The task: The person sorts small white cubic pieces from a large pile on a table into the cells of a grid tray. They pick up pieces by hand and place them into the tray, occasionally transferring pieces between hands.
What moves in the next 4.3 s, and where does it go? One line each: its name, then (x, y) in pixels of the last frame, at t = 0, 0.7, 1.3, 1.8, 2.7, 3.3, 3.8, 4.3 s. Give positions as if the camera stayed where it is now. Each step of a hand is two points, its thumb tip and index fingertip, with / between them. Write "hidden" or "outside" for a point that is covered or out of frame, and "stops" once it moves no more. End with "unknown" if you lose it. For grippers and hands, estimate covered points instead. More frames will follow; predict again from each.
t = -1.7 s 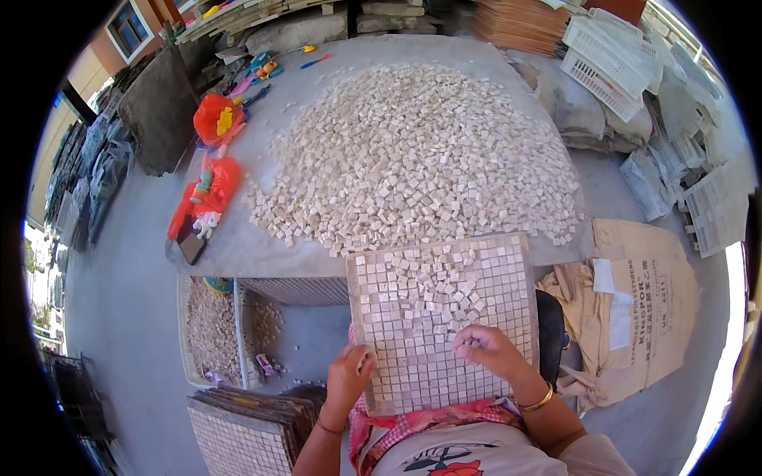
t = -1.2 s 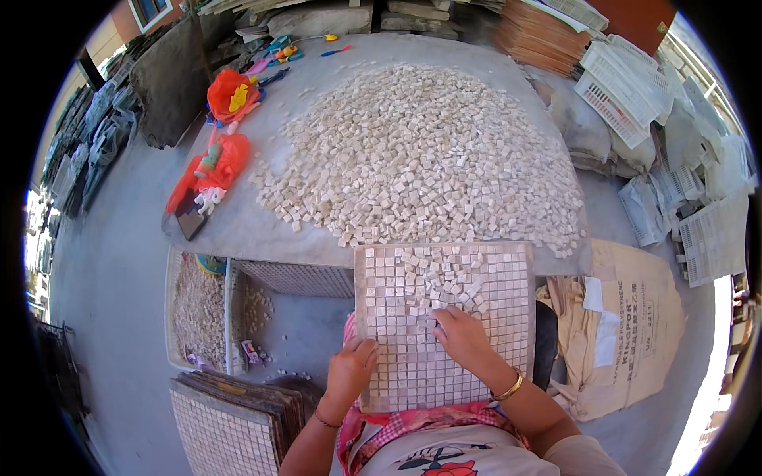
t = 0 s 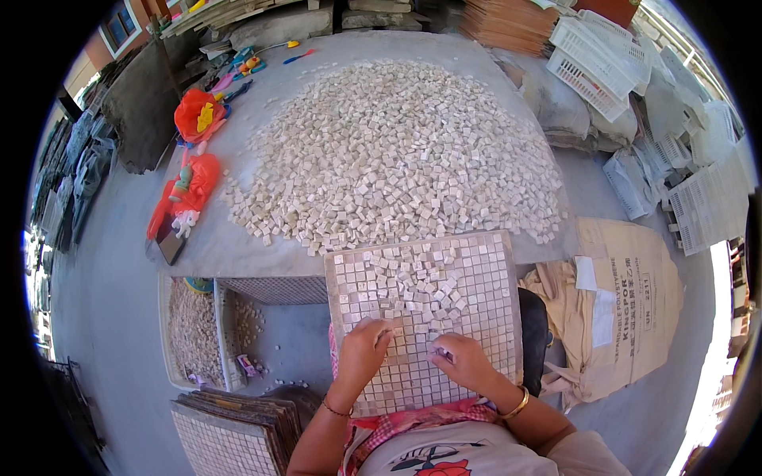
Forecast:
handful of small white stone cubes: (381, 338) (373, 345) (366, 351) (372, 358) (384, 372) (403, 393) (357, 387) (352, 389)
handful of small white stone cubes: (443, 353) (438, 326) (431, 335) (428, 325) (427, 347) (454, 346) (439, 314) hidden
left hand: (390, 333)/(388, 328) (390, 334)/(385, 330) (377, 343)/(374, 338) (395, 318)/(390, 307) (394, 357)/(401, 362) (407, 374)/(412, 387) (356, 370)/(365, 368) (353, 367)/(363, 366)
right hand: (432, 358)/(436, 351) (429, 330)/(430, 321) (435, 334)/(428, 329) (429, 323)/(415, 314) (410, 358)/(409, 346) (437, 354)/(438, 348) (435, 321)/(436, 313) (401, 359)/(403, 355)

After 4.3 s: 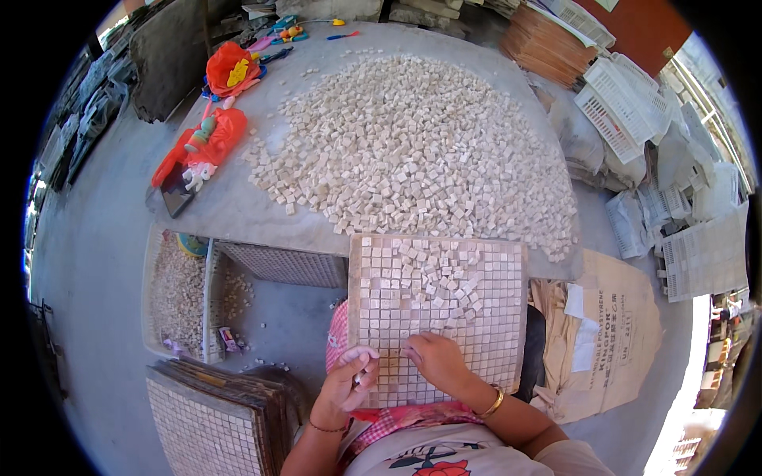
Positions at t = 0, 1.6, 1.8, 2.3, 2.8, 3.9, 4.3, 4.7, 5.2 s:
handful of small white stone cubes: (358, 377) (362, 392) hidden hidden hidden (403, 339) (399, 342) (395, 346) (388, 352)
handful of small white stone cubes: hidden hidden hidden (424, 377) hidden (434, 348) (447, 338) (464, 326) (492, 330)
left hand: (363, 355)/(373, 355) (376, 392)/(373, 381) (388, 399)/(386, 389) (389, 397)/(388, 387) (386, 393)/(388, 387) (412, 331)/(414, 325) (416, 339)/(427, 327) (422, 329)/(424, 321) (399, 329)/(404, 341)
right hand: (408, 353)/(410, 349) (418, 349)/(422, 346) (420, 352)/(423, 348) (415, 383)/(417, 372) (399, 392)/(398, 384) (429, 350)/(428, 343) (447, 335)/(448, 328) (450, 335)/(455, 330) (486, 336)/(482, 330)

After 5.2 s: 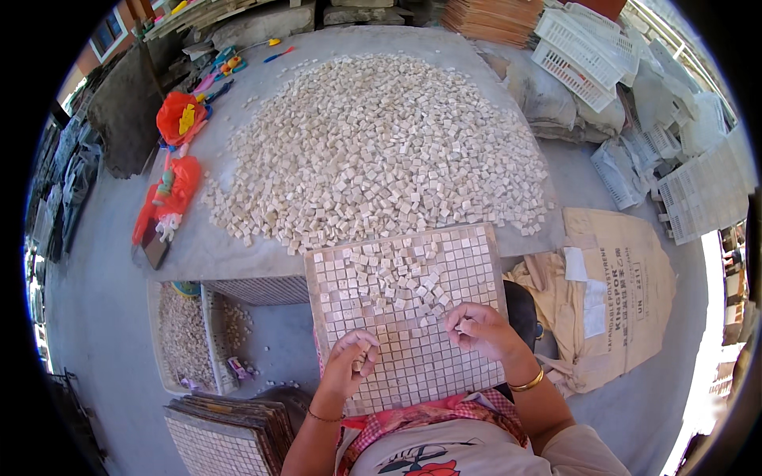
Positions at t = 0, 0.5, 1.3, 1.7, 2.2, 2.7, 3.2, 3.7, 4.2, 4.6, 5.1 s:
handful of small white stone cubes: (360, 361) (357, 374) (384, 361) (369, 359) (355, 365) (353, 365) (392, 357) (389, 347) (394, 344) (399, 341) (404, 338)
handful of small white stone cubes: (462, 324) (446, 337) (421, 356) (426, 338) (418, 332) hidden hidden hidden hidden (468, 298) (441, 311)
left hand: (367, 337)/(374, 347) (362, 350)/(372, 357) (400, 356)/(403, 362) (382, 350)/(392, 357) (367, 355)/(376, 361) (367, 354)/(376, 362) (402, 354)/(404, 338) (400, 340)/(400, 330) (407, 349)/(408, 340) (414, 343)/(417, 325) (413, 337)/(413, 330)
right hand: (456, 331)/(452, 325) (410, 337)/(410, 331) (410, 364)/(405, 349) (414, 340)/(414, 336) (421, 335)/(417, 326) (411, 340)/(408, 330) (435, 336)/(430, 324) (422, 336)/(417, 331) (428, 329)/(425, 324) (468, 297)/(458, 298) (439, 318)/(439, 305)

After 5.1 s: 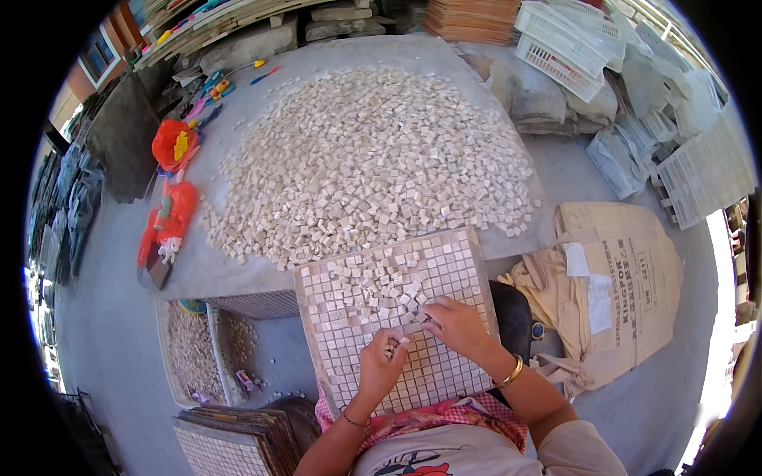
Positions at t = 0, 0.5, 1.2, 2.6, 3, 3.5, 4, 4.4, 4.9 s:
handful of small white stone cubes: (393, 346) (367, 363) hidden hidden (395, 323) (388, 350) (412, 335) (413, 340) (414, 345)
handful of small white stone cubes: (429, 319) (415, 337) (452, 331) (477, 321) (438, 309) (455, 313) (472, 300) (475, 300) (480, 299)
left hand: (402, 345)/(402, 338) (366, 344)/(376, 354) (410, 326)/(406, 316) (411, 328)/(415, 318) (404, 319)/(402, 317) (388, 328)/(398, 341) (423, 328)/(423, 324) (424, 330)/(431, 313) (434, 318)/(429, 313)
right hand: (428, 326)/(427, 313) (417, 341)/(411, 331) (443, 332)/(440, 324) (476, 317)/(469, 321) (433, 313)/(439, 304) (438, 322)/(434, 315) (468, 302)/(462, 305) (445, 318)/(444, 309) (482, 295)/(471, 295)

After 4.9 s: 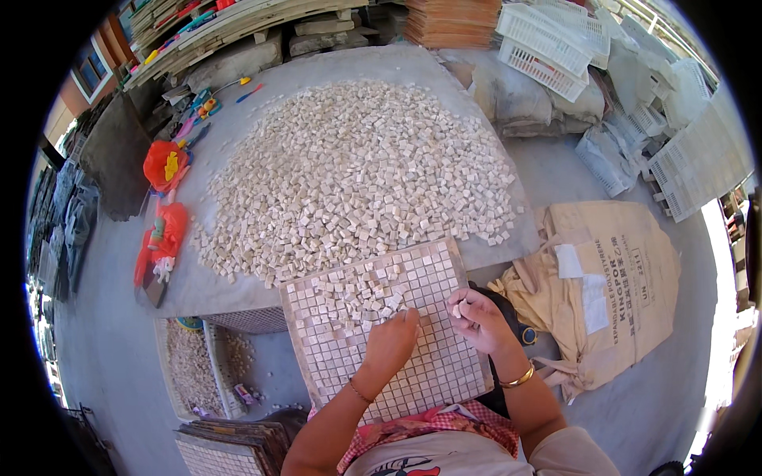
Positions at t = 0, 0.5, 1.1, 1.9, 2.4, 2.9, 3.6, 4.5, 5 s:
handful of small white stone cubes: (398, 355) (399, 360) (378, 384) hidden hidden hidden hidden hidden hidden
handful of small white stone cubes: (460, 309) (439, 342) hidden hidden hidden hidden hidden hidden hidden
left hand: (418, 329)/(412, 324) (393, 339)/(402, 340) (368, 366)/(382, 355) (195, 381)/(172, 373) (252, 318)/(258, 310) (389, 317)/(386, 308) (400, 336)/(396, 330) (401, 339)/(402, 330) (400, 308)/(394, 301)
right hand: (462, 305)/(451, 306) (449, 323)/(430, 333) (420, 340)/(418, 332) (438, 353)/(440, 343) (432, 309)/(429, 302) (409, 318)/(409, 309) (428, 317)/(429, 308) (421, 306)/(415, 296) (407, 299)/(398, 293)

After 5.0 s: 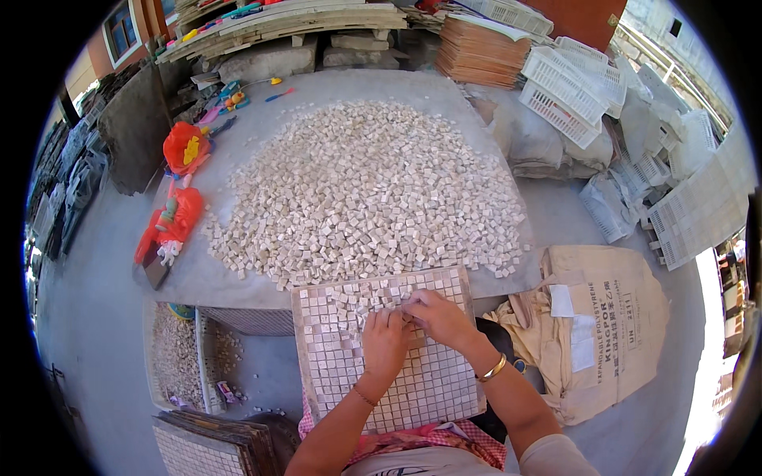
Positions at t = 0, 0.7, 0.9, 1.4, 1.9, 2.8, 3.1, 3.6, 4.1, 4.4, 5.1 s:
left hand: (408, 326)/(403, 319) (365, 346)/(371, 341) (358, 349)/(366, 342) (374, 348)/(374, 338) (379, 347)/(379, 340) (360, 347)/(361, 343) (355, 340)/(357, 336) (361, 333)/(361, 324) (367, 353)/(381, 354) (346, 362)/(355, 362) (352, 333)/(350, 327)
right hand: (416, 319)/(408, 311) (401, 337)/(399, 324) (405, 336)/(403, 323) (405, 344)/(402, 336) (408, 338)/(409, 334) (403, 334)/(403, 329) (415, 324)/(409, 321) (382, 337)/(382, 326) (384, 351)/(386, 347) (376, 334)/(378, 327) (372, 344)/(372, 332)

